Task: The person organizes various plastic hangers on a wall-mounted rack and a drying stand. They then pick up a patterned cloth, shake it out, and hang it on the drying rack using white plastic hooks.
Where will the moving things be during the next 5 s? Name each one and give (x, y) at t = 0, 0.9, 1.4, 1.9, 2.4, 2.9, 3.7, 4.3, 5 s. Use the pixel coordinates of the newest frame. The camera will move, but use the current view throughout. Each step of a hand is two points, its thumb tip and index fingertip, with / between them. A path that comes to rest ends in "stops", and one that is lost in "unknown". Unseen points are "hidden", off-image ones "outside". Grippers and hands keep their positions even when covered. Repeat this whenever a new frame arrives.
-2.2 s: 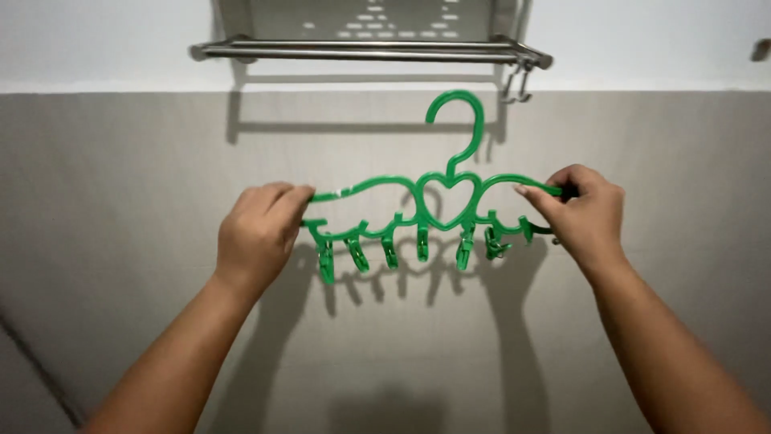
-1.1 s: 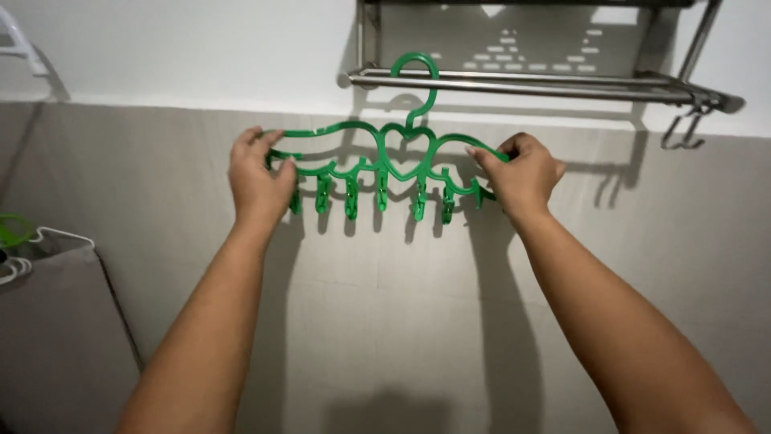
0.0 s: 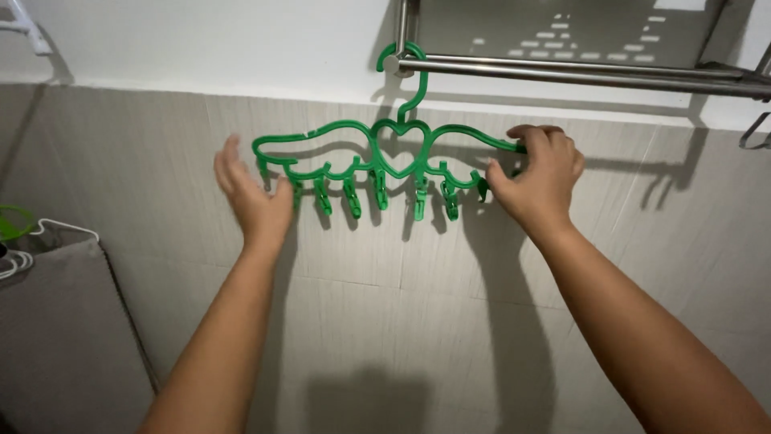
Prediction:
left hand: (279, 179)/(232, 135) (285, 196)/(240, 188) (294, 245)/(243, 228) outside outside outside outside outside outside
right hand: (495, 167)/(514, 138) (509, 182)/(552, 137) (460, 303)/(482, 254) outside outside outside outside outside outside

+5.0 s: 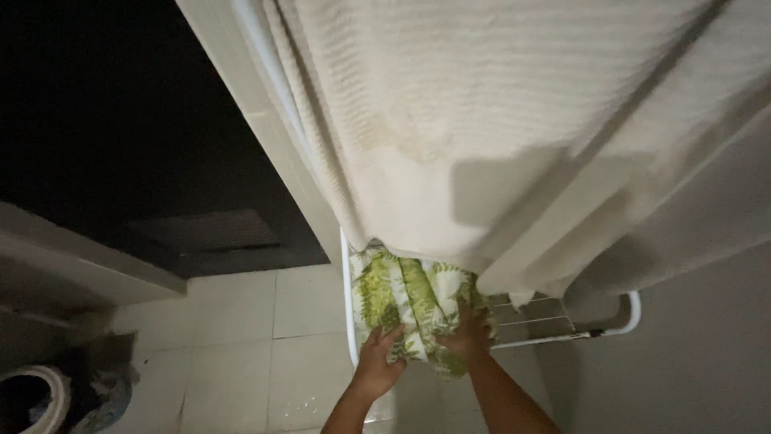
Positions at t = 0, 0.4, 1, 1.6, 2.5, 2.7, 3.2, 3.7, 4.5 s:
green and white leaf-patterned cloth: (416, 304) (418, 299) (406, 340) (418, 375) (461, 289) (465, 292) (470, 326) (465, 336) (505, 314)
left hand: (405, 363)/(402, 324) (410, 346)/(405, 310) (423, 362)/(402, 293) (429, 353)/(426, 307) (449, 215)/(465, 206) (448, 200)/(449, 173) (518, 250)/(527, 194) (390, 264)/(387, 237) (391, 277)/(400, 273)
right hand: (433, 337)/(465, 295) (450, 309)/(450, 313) (453, 287)/(448, 279) (437, 378)/(408, 337) (531, 305)/(538, 252) (536, 337)/(590, 244) (555, 281)/(568, 215) (584, 218)/(567, 225) (694, 216)/(699, 200)

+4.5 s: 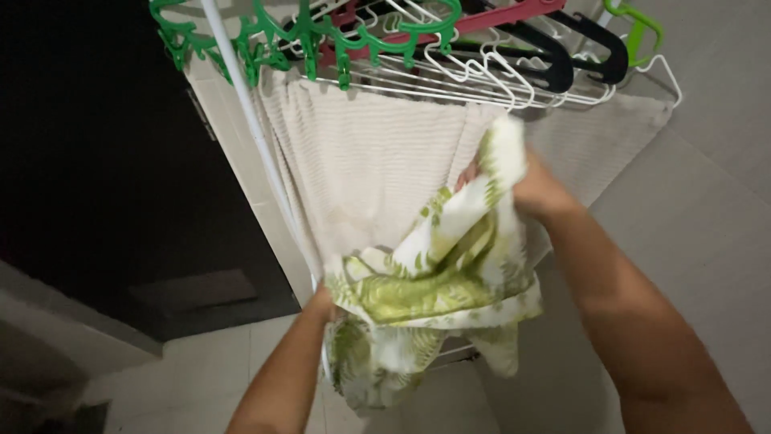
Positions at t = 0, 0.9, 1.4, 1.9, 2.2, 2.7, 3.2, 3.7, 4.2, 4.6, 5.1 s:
green and white leaf-patterned cloth: (434, 283) (389, 329) (392, 307) (405, 264) (388, 254) (399, 308) (407, 234) (382, 279) (395, 300) (412, 200) (406, 265)
left hand: (352, 274)/(359, 272) (385, 265)/(390, 252) (383, 313)/(369, 279) (312, 207)/(323, 197) (329, 157)/(329, 153) (403, 247)/(401, 224) (359, 328)/(332, 310) (310, 214)/(318, 205) (375, 234)/(373, 226) (376, 216)/(348, 177) (359, 220)/(338, 216)
right hand: (469, 185)/(472, 178) (393, 286)/(382, 257) (412, 226)/(405, 216) (492, 207)/(496, 190) (451, 272)/(461, 254) (397, 248)/(404, 225) (448, 151)/(440, 146) (419, 243)/(432, 218) (390, 242)/(382, 230) (444, 106)/(431, 88) (403, 236)/(382, 228)

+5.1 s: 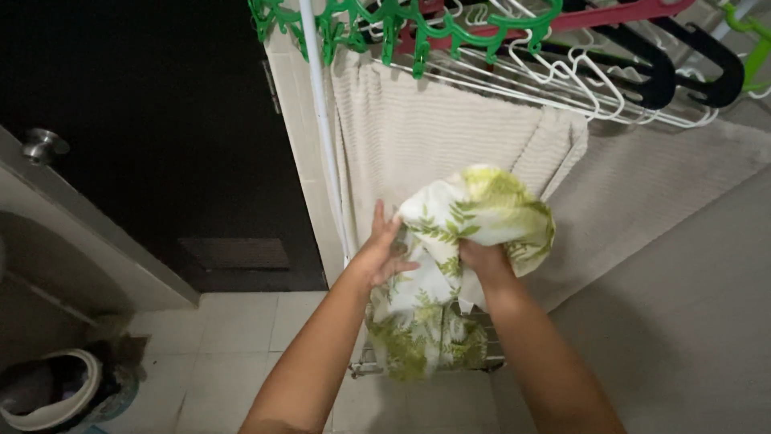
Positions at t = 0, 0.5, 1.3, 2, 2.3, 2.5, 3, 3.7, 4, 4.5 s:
green and white leaf-patterned cloth: (443, 265) (433, 278) (405, 266) (402, 301) (390, 298) (393, 295) (402, 289) (439, 276) (446, 280) (434, 314)
left hand: (400, 214)/(377, 205) (412, 241)/(408, 226) (328, 187)/(316, 186) (400, 216)/(390, 204) (376, 197)/(367, 196) (370, 198)/(357, 184) (360, 194)/(358, 192) (321, 212)/(316, 211) (305, 203)/(305, 201) (439, 231)/(451, 206)
right hand: (444, 235)/(422, 224) (456, 228)/(460, 209) (523, 245)/(535, 227) (419, 241)/(437, 218) (406, 288)/(406, 270) (421, 281)/(419, 282) (469, 260)/(463, 251) (584, 195)/(590, 180) (566, 202)/(561, 195) (463, 203)/(462, 202)

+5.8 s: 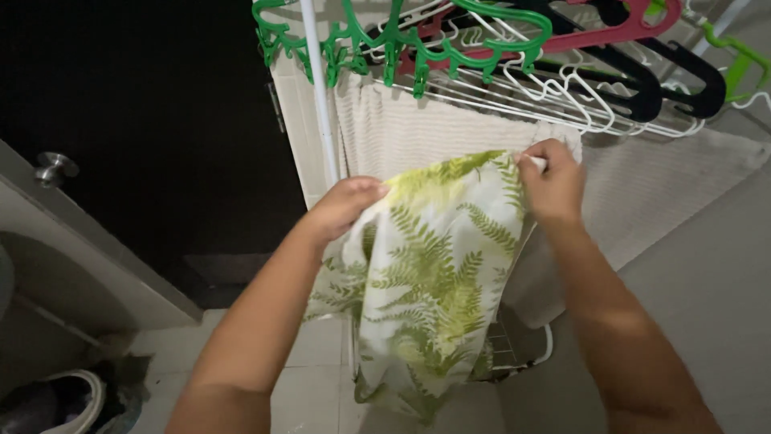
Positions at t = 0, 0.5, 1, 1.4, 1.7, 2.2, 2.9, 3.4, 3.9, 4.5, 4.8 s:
green and white leaf-patterned cloth: (431, 277) (421, 308) (428, 309) (417, 296) (403, 328) (399, 323) (410, 298) (410, 295) (429, 278) (432, 298) (426, 311)
left hand: (385, 192)/(391, 196) (444, 211)/(433, 203) (396, 285)/(395, 274) (367, 223)/(370, 224) (391, 230)/(398, 228) (323, 232)/(335, 227) (352, 195)/(357, 174) (406, 216)/(414, 192) (336, 208)/(335, 201) (375, 182)/(377, 169) (424, 202)/(421, 180)
right hand: (519, 158)/(526, 157) (418, 240)/(421, 228) (460, 207)/(459, 203) (433, 211)/(438, 204) (402, 231)/(399, 225) (468, 239)/(460, 236) (513, 220)/(509, 218) (440, 205)/(441, 204) (506, 184)/(504, 190) (496, 204)/(498, 193) (424, 231)/(428, 207)

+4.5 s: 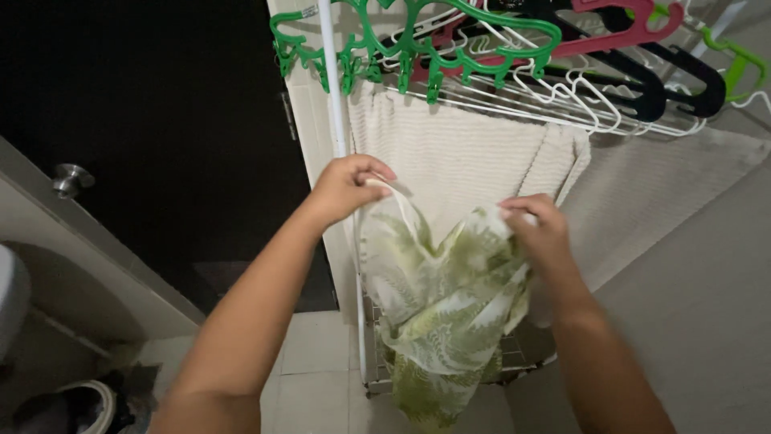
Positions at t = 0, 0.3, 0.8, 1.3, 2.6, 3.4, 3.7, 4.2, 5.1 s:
green and white leaf-patterned cloth: (440, 307) (434, 319) (438, 303) (487, 273) (508, 132) (524, 111) (534, 102) (524, 107) (511, 101)
left hand: (386, 193)/(388, 180) (434, 213)/(431, 191) (440, 204)/(429, 178) (509, 37)/(505, 41) outside outside outside outside outside
right hand: (503, 216)/(506, 205) (433, 240)/(437, 218) (464, 206)/(462, 199) (490, 91)/(514, 38) outside outside outside outside outside

